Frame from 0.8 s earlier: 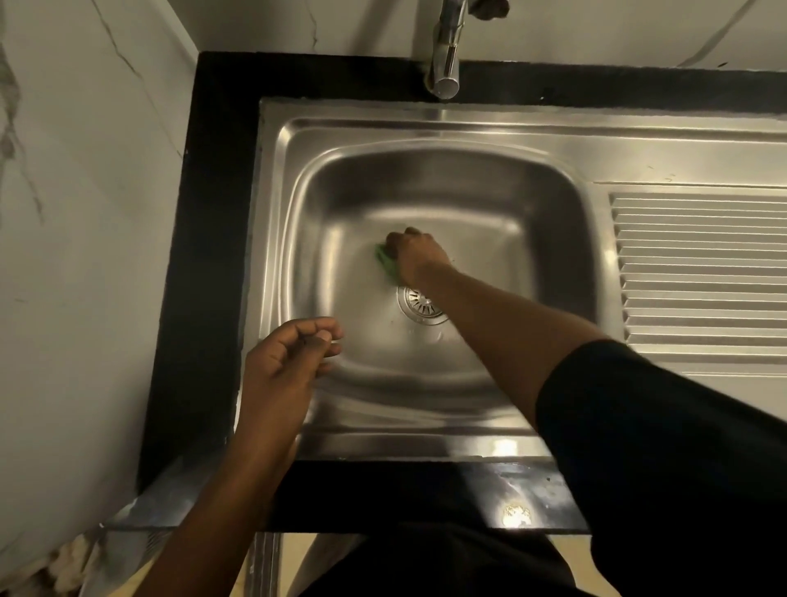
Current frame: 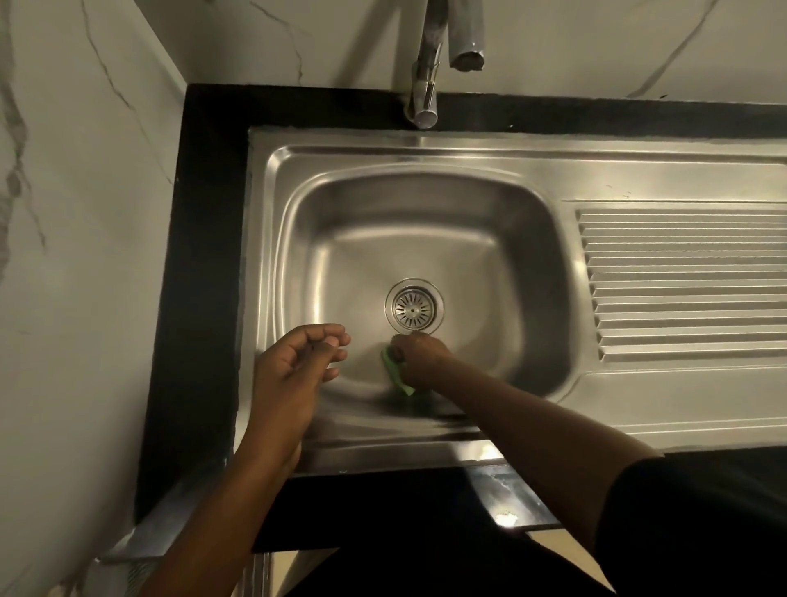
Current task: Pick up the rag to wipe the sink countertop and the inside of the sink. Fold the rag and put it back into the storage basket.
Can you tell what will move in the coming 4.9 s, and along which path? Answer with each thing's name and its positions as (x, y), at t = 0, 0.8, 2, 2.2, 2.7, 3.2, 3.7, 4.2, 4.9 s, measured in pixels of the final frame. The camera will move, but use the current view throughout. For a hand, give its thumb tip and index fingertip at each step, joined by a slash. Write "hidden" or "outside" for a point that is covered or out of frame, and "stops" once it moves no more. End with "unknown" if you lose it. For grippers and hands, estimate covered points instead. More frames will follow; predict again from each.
green rag: (396, 372) (372, 385) (350, 393) (337, 386) (473, 368) (701, 481) outside outside outside
left hand: (327, 343)/(342, 333) (320, 356)/(334, 345) (296, 366)/(309, 352) (307, 376)/(321, 364) (412, 382)/(420, 365) (656, 471)/(649, 452) outside outside outside
right hand: (403, 365)/(401, 360) (393, 375)/(368, 370) (321, 364)/(334, 376) (342, 377)/(326, 387) (514, 327)/(454, 335) (744, 494)/(696, 450) outside outside outside

